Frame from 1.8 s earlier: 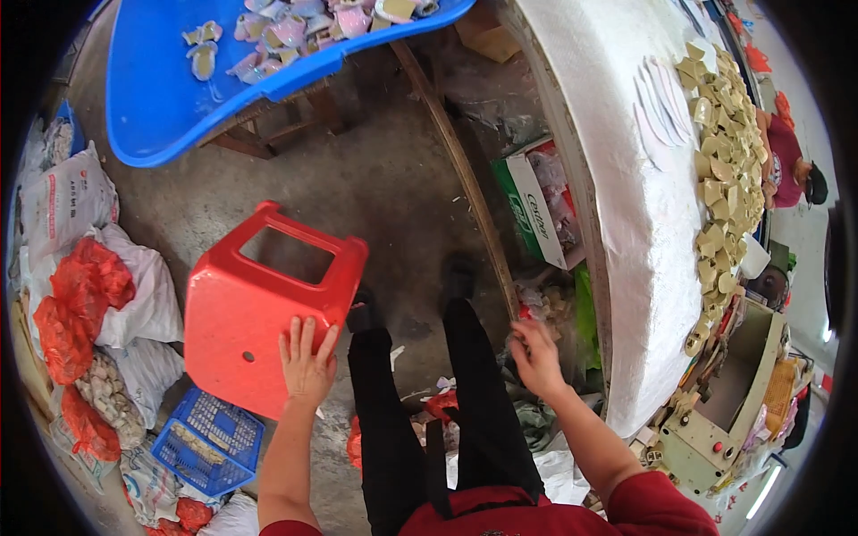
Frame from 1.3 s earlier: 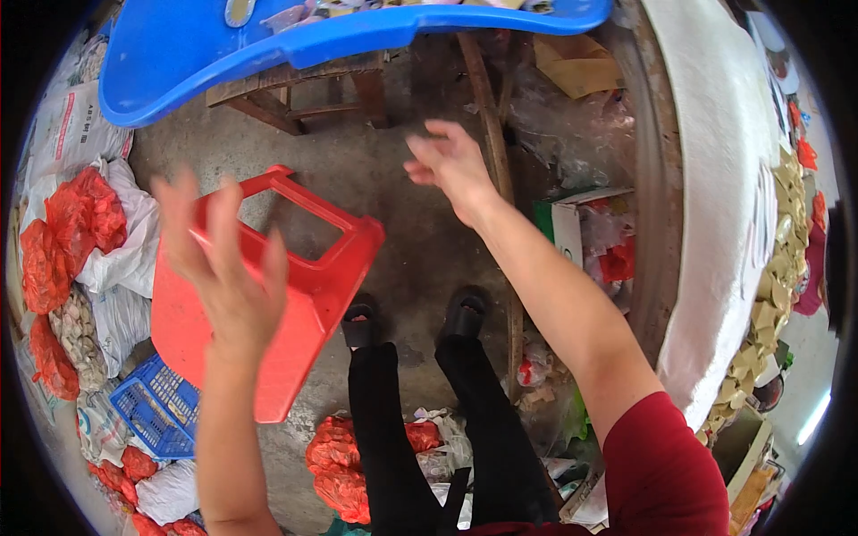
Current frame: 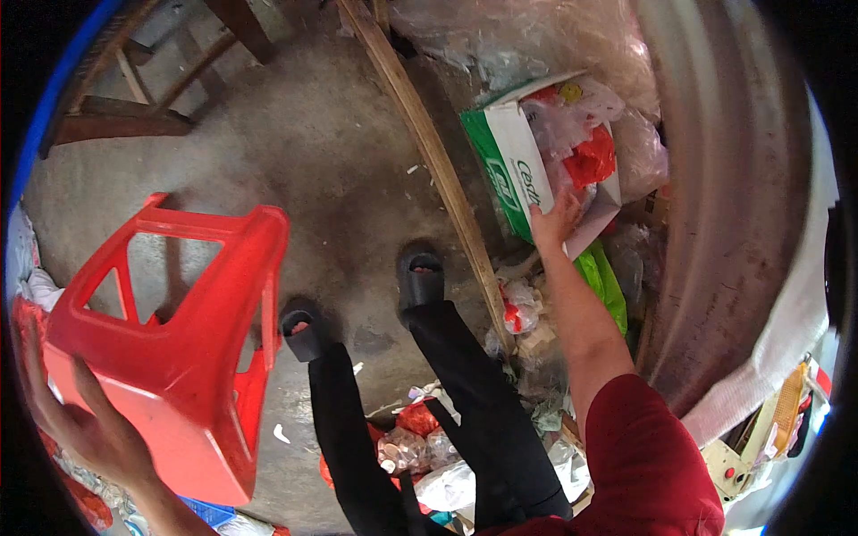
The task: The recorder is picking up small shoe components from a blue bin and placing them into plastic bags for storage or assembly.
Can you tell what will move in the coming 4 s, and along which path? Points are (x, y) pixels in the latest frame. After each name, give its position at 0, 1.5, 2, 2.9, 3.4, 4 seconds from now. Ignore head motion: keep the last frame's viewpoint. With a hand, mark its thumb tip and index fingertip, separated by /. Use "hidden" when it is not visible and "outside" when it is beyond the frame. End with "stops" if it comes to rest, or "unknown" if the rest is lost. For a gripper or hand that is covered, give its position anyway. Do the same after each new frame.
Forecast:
red plastic bag: (590, 157) (531, 285) outside hidden hidden hidden
white and green cardboard box: (543, 163) (539, 184) (539, 184) (539, 184) hidden hidden
right hand: (538, 203)/(559, 187) (540, 325)/(518, 291) (504, 481)/(468, 474) unknown

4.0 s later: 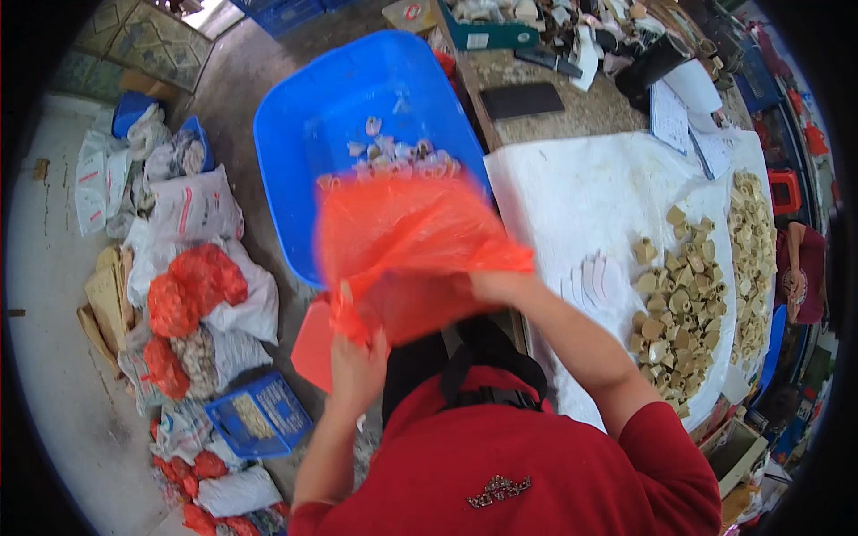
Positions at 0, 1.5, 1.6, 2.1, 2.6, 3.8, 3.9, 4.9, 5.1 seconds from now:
red plastic bag: (409, 252) (322, 88) (316, 94) (310, 94) (311, 102) (305, 97) (304, 98) (305, 109) (304, 110)
handful of pink shoe components: hidden (400, 149) (394, 128) (315, 107) hidden hidden hidden hidden hidden
left hand: (366, 353)/(350, 323) (311, 139)/(301, 124) (305, 153)/(291, 138) (308, 125)/(291, 105) (299, 136)/(292, 124) (299, 136)/(303, 139) (298, 137)/(301, 139) (300, 144)/(285, 134) (301, 149)/(286, 139)
right hand: (459, 280)/(445, 258) (404, 171)/(399, 156) (399, 149)/(400, 136) (339, 120)/(343, 120) (381, 168)/(380, 154) (328, 141)/(331, 126) (345, 150)/(347, 134) (388, 189)/(381, 174) (388, 179)/(386, 167)

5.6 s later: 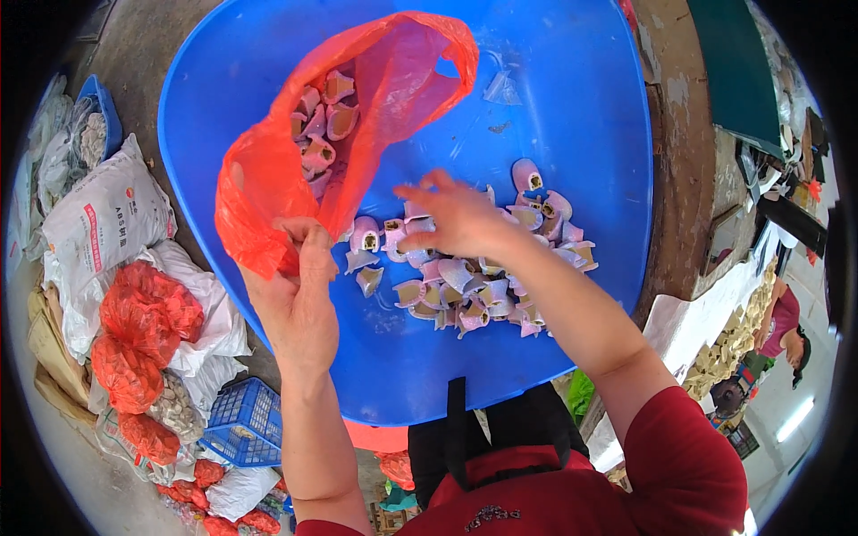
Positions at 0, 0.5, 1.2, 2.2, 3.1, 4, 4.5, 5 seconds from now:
red plastic bag: (332, 134) (327, 144) (325, 146) (298, 146) (322, 126) (322, 130) (328, 136) (328, 132)
handful of pink shoe components: (409, 234) (402, 150) hidden hidden hidden hidden hidden hidden
handful of pink shoe components: hidden hidden hidden hidden (530, 175) (530, 175) (512, 172) hidden
left hand: (309, 229)/(241, 181) (303, 237)/(242, 189) (294, 234)/(238, 186) (304, 244)/(235, 195) (344, 266)/(330, 264) (347, 261)/(255, 208) (347, 263)/(329, 246) (346, 257)/(285, 204)
right hand: (407, 247)/(403, 195) (386, 165)/(400, 137) (413, 200)/(413, 185) (335, 147)/(352, 106) (323, 191)/(331, 129) (365, 166)/(371, 115) (500, 165)/(509, 163) (463, 212)/(461, 173)

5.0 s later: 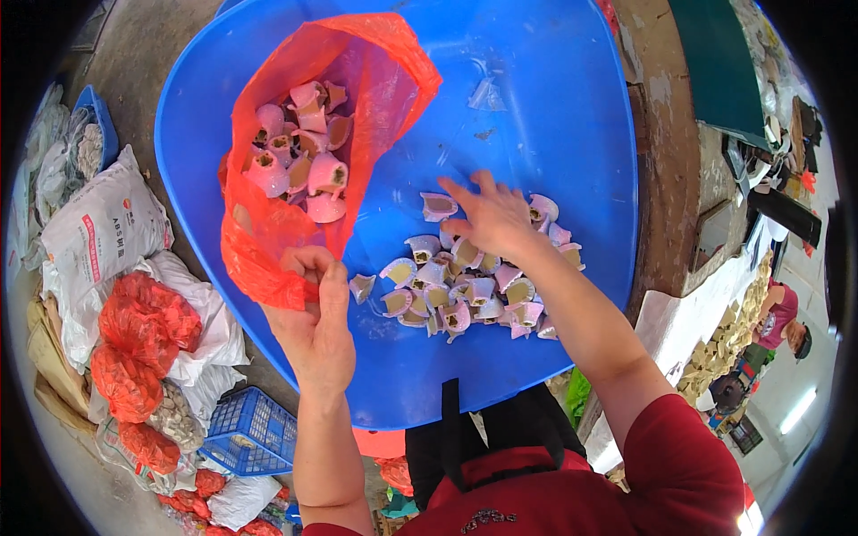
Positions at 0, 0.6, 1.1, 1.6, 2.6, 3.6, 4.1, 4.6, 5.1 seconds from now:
red plastic bag: (311, 147) (307, 156) (307, 165) (302, 167) (358, 151) (372, 153) (360, 167) (387, 153) (382, 158)
handful of pink shoe components: hidden (393, 173) (307, 192) hidden hidden hidden hidden hidden hidden
handful of pink shoe components: hidden hidden (429, 234) (401, 193) hidden hidden hidden hidden hidden
handful of pink shoe components: hidden hidden hidden hidden (471, 240) (380, 201) hidden hidden hidden
handful of pink shoe components: hidden hidden hidden hidden hidden hidden hidden (397, 199) (375, 191)
handful of pink shoe components: hidden hidden hidden hidden hidden hidden hidden (521, 201) (501, 196)
left hand: (331, 266)/(273, 217) (331, 265)/(324, 250) (323, 272)/(244, 225) (309, 284)/(269, 244) (338, 267)/(315, 222) (347, 278)/(343, 254) (338, 280)/(327, 254) (357, 278)/(341, 242) (358, 279)/(336, 229)
right hand: (449, 219)/(445, 181) (391, 159)/(389, 162) (435, 243)/(431, 228) (399, 207)/(398, 185) (468, 257)/(468, 233) (416, 174)/(398, 196) (441, 233)/(406, 212) (386, 176)/(374, 155) (497, 212)/(492, 190)

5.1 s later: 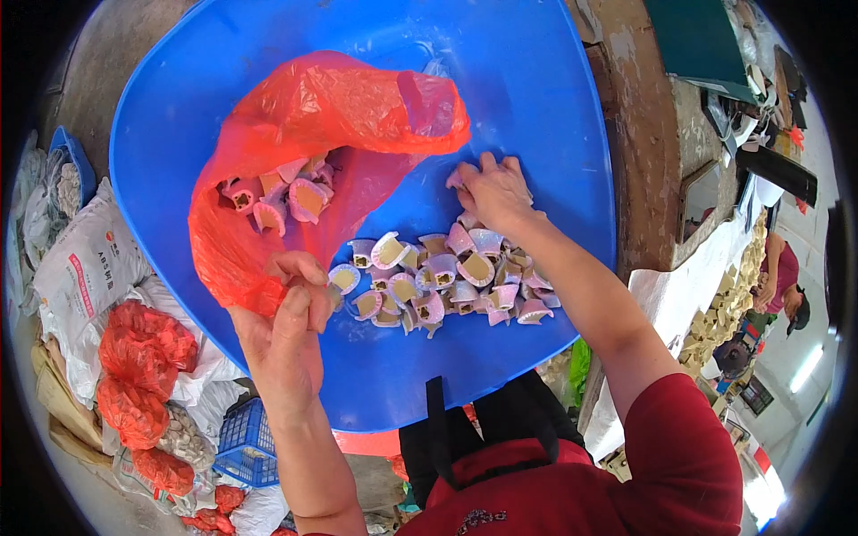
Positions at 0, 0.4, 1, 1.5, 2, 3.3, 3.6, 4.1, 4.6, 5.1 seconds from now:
red plastic bag: (308, 163) (305, 160) (309, 162) (297, 166) (296, 171) (297, 173) (305, 172) (308, 170) (308, 166) (287, 158)
handful of pink shoe components: (464, 181) (326, 184) hidden hidden hidden hidden hidden hidden hidden hidden
handful of pink shoe components: hidden (477, 193) (466, 205) (400, 212) hidden hidden hidden hidden hidden hidden
handful of pink shoe components: hidden hidden hidden hidden hidden hidden hidden (491, 216) (324, 176) hidden
left hand: (297, 292)/(274, 243) (301, 289)/(276, 243) (300, 293)/(293, 265) (295, 286)/(298, 272) (290, 287)/(299, 285) (237, 315)/(244, 268) (255, 308)/(237, 242) (268, 302)/(251, 248) (285, 295)/(266, 250) (280, 311)/(271, 268)
right hand: (464, 197)/(457, 175) (320, 215)/(319, 174) (458, 219)/(448, 198) (420, 215)/(410, 168) (449, 200)/(441, 156) (476, 208)/(457, 184) (478, 199)/(463, 187) (494, 212)/(487, 193) (338, 194)/(328, 169) (552, 358)/(546, 348)

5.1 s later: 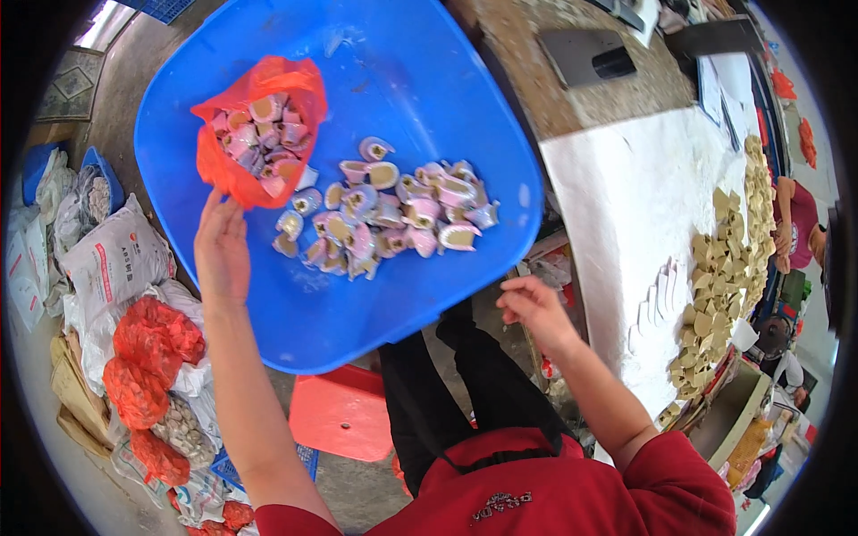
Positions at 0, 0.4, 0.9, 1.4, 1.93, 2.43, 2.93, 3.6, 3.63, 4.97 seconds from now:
clear plastic bag: hidden hidden (552, 278) (552, 278) (549, 270) (556, 272) (552, 275) (521, 348) (521, 345) outside
left hand: (217, 207)/(222, 187) (371, 377)/(360, 358) (399, 403)/(394, 388) (391, 406)/(383, 393) (386, 412)/(373, 398) (386, 411)/(374, 397) (384, 412)/(373, 398) (506, 373)/(503, 363) (501, 371)/(500, 362) (407, 533)/(400, 510)
right hand: (508, 296)/(503, 288) (524, 328)/(519, 326) (531, 336)/(534, 329) (545, 314)/(554, 303) (543, 294)/(545, 287) (547, 314)/(557, 302) (550, 300)/(552, 294) (517, 374)/(518, 366) (520, 373)/(521, 366) (508, 451)/(507, 421)

